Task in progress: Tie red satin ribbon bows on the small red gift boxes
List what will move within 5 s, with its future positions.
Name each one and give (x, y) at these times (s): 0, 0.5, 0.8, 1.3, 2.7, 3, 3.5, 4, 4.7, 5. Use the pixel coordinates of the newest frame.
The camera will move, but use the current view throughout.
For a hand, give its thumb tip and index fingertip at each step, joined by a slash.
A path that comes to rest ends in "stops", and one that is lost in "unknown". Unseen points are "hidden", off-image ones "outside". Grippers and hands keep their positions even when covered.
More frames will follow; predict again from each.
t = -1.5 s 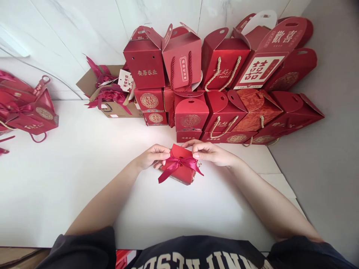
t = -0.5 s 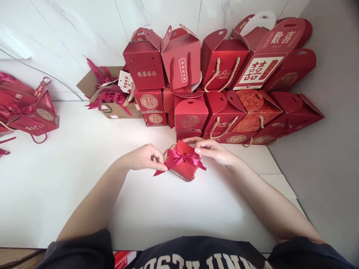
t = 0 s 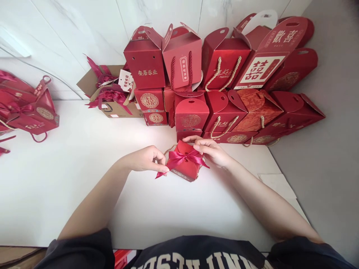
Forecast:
left hand: (169, 171)/(159, 175) (177, 154)/(173, 157) (179, 167)/(169, 162) (180, 168)/(172, 161) (173, 157)/(168, 166) (169, 154)/(165, 167) (175, 156)/(163, 166) (177, 159)/(167, 168) (172, 171)/(168, 168) (167, 174)/(164, 170)
right hand: (194, 146)/(202, 156) (193, 152)/(195, 158) (194, 151)/(198, 158) (197, 149)/(199, 157) (187, 157)/(184, 154) (200, 142)/(204, 147) (194, 163)/(200, 166) (202, 167)/(212, 170) (198, 171)/(201, 172) (196, 172)/(202, 172)

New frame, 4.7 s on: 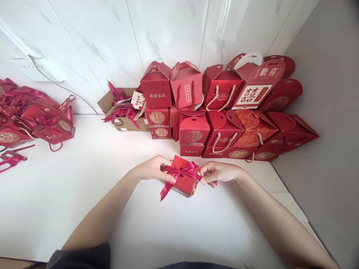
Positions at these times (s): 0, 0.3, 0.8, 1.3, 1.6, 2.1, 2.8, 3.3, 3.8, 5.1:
small red gift box with satin ribbon bow: (184, 176) (183, 177) (182, 178) (182, 177) (182, 176) (182, 175) (180, 174) (175, 173) (173, 174) (180, 188)
left hand: (176, 183)/(173, 180) (172, 185)/(169, 182) (175, 168)/(169, 174) (179, 169)/(172, 176) (177, 169)/(170, 177) (175, 169)/(171, 173) (168, 177)/(167, 183) (174, 171)/(160, 179) (174, 171)/(155, 173) (177, 196)/(169, 189)
right hand: (202, 185)/(205, 186) (200, 185)/(206, 186) (189, 174)/(184, 167) (186, 176)/(184, 174) (186, 176)/(185, 174) (185, 175)/(185, 169) (198, 186)/(202, 190) (175, 227)/(159, 210) (175, 207)/(165, 209) (191, 182)/(197, 188)

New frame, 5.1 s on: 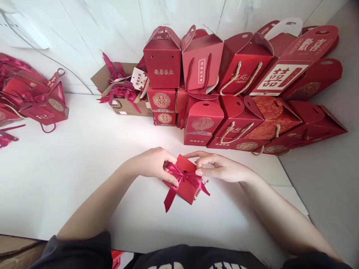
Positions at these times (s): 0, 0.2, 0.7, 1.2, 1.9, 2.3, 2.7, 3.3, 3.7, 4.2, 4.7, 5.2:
small red gift box with satin ribbon bow: (184, 179) (185, 178) (185, 178) (189, 173) (189, 172) (189, 171) (186, 171) (185, 170) (186, 171) (185, 172) stops
left hand: (181, 187)/(172, 178) (181, 187)/(170, 178) (181, 186)/(168, 178) (188, 166)/(191, 161) (189, 170)/(186, 171) (180, 165)/(177, 157) (178, 162)/(168, 167) (180, 170)/(164, 165) (176, 178)/(171, 170) (176, 166)/(167, 174) (177, 164)/(165, 172) (177, 176)/(168, 173)
right hand: (197, 173)/(203, 180) (198, 174)/(205, 182) (199, 175)/(206, 182) (196, 164)/(206, 173) (194, 157)/(204, 166) (203, 147)/(198, 148) (203, 177)/(209, 187) (205, 180)/(212, 183) (209, 187)/(211, 187) (200, 180)/(202, 187) (203, 185)/(212, 190) (216, 167)/(210, 166)

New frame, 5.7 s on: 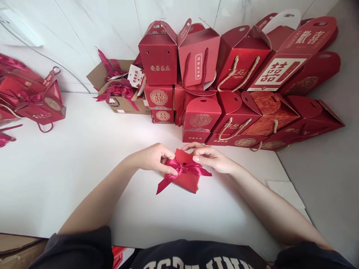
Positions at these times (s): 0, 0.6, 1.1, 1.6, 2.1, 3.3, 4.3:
left hand: (177, 175)/(172, 173) (176, 164)/(162, 170) (174, 161)/(162, 169) (172, 160)/(163, 168) (173, 158)/(164, 166) (174, 164)/(161, 161) (175, 160)/(163, 167)
right hand: (192, 158)/(203, 166) (195, 165)/(205, 171) (199, 162)/(210, 169) (201, 159)/(213, 165) (205, 159)/(215, 168) (209, 185)/(214, 185) (199, 177)/(206, 181)

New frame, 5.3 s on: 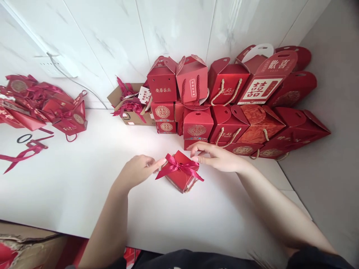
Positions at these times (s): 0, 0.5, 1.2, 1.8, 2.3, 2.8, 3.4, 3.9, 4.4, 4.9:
small red gift box with satin ribbon bow: (181, 171) (182, 171) (184, 173) (185, 169) (184, 167) (183, 168) (176, 165) (175, 163) stops
left hand: (163, 163)/(152, 175) (169, 180)/(168, 187) (162, 182)/(161, 187) (177, 170)/(178, 165) (174, 172)/(172, 170) (169, 181)/(168, 173) (175, 162)/(161, 172) (175, 162)/(156, 165) (173, 160)/(158, 167) (175, 160)/(159, 166)
right hand: (193, 159)/(193, 160) (192, 160)/(198, 167) (190, 154)/(189, 159) (171, 191)/(169, 187) (174, 190)/(168, 185) unknown

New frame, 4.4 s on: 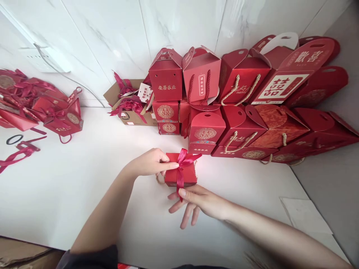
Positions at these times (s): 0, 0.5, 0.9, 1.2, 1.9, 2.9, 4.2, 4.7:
small red gift box with satin ribbon bow: (181, 169) (182, 168) (184, 173) (186, 174) (189, 180) (190, 181) (192, 177) (188, 184)
left hand: (179, 167)/(162, 174) (182, 167)/(163, 174) (183, 172)/(161, 169) (189, 180)/(166, 171) (192, 186)/(170, 171) (191, 190)/(172, 175) (181, 200)/(174, 179) (186, 172)/(170, 173)
right hand: (179, 192)/(170, 204) (179, 197)/(177, 212) (189, 228)/(188, 240) (202, 166)/(196, 158) (200, 172)/(192, 169) (197, 167)/(190, 157) (200, 157)/(205, 172) (198, 170)/(199, 176)

